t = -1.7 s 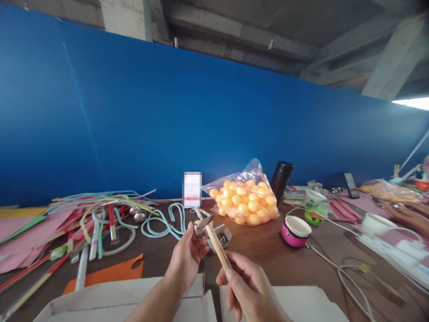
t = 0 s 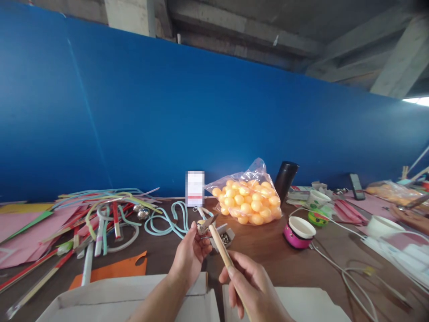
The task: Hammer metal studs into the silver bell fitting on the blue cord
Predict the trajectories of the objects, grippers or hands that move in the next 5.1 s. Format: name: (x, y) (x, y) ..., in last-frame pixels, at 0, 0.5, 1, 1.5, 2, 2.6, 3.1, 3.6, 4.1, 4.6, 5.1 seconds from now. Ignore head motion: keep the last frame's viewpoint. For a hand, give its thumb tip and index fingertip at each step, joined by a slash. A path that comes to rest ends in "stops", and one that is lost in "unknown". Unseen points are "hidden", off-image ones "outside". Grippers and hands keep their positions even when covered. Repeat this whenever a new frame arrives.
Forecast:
wooden-handled hammer: (225, 254) (226, 252) (225, 252) (226, 251) (264, 254) (270, 264) (267, 257) stops
right hand: (228, 264)/(220, 258) (229, 263)/(220, 255) (228, 264)/(220, 259) (229, 262)/(222, 253) (265, 261)/(261, 251) (275, 270)/(271, 262) (226, 233)/(223, 237) (222, 240)/(220, 237) stops

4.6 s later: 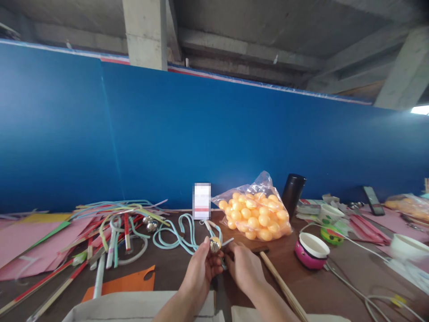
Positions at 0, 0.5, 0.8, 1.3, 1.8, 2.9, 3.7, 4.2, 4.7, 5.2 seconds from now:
left hand: (210, 238)/(218, 247) (208, 239)/(217, 247) (209, 239)/(217, 247) (210, 239)/(218, 247) (210, 238)/(218, 248) (204, 237)/(214, 244) (205, 237)/(215, 243) (206, 237)/(215, 244) (210, 237)/(221, 253) (209, 236)/(221, 256)
right hand: (229, 254)/(226, 254) (228, 254)/(225, 255) (229, 253)/(227, 252) (229, 255)/(227, 252) (230, 254)/(226, 252) (227, 241)/(229, 246) (229, 242)/(226, 239) (228, 243)/(226, 247) (224, 248)/(223, 249) (223, 250)/(223, 251)

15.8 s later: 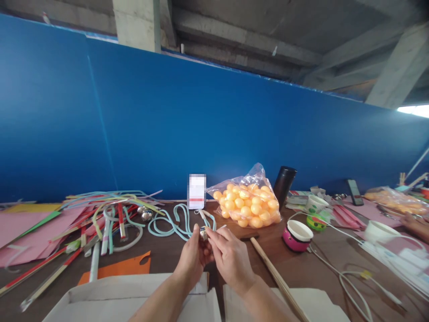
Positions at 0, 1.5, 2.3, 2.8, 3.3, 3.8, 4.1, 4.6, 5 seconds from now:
wooden-handled hammer: (269, 265) (269, 265) (269, 265) (269, 265) (269, 265) (269, 265) (275, 276) (272, 264) (223, 251)
silver bell fitting: (204, 233) (203, 232) (202, 232) (200, 232) (205, 233) (207, 234) (205, 233) (196, 226) (193, 226)
left hand: (201, 225)/(208, 238) (200, 225)/(207, 236) (195, 225)/(205, 237) (195, 225)/(201, 238) (200, 225)/(211, 233) (202, 227)/(212, 234) (200, 227)/(206, 238) (189, 220)/(197, 227) (189, 218)/(197, 224)
right hand: (214, 240)/(205, 228) (216, 243)/(209, 224) (214, 247)/(203, 229) (211, 249)/(200, 230) (215, 237)/(215, 225) (218, 235)/(219, 225) (258, 249)/(261, 245) (260, 237)/(254, 240) (225, 253)/(219, 254)

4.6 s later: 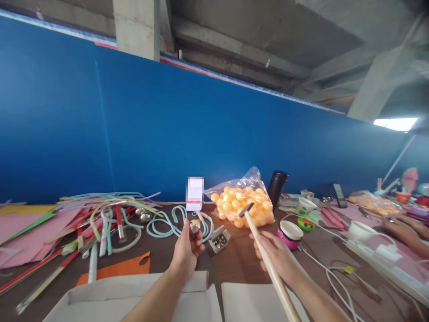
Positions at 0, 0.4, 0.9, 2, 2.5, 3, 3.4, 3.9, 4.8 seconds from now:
wooden-handled hammer: (267, 259) (223, 248) (223, 250) (225, 249) (222, 250) (227, 250) (224, 250) (220, 251) (220, 250)
left hand: (189, 220)/(196, 227) (189, 219)/(196, 224) (190, 220)/(198, 232) (192, 221)/(200, 235) (193, 221)/(200, 236) (193, 221)/(198, 236) (194, 222)/(199, 236) (195, 223)/(199, 233) (192, 222)/(201, 224)
right hand: (255, 235)/(250, 238) (224, 250)/(218, 252) (224, 257)/(216, 253) (228, 254)/(219, 254) (225, 256)/(218, 256) (228, 254)/(221, 254) (226, 255)/(218, 254) stops

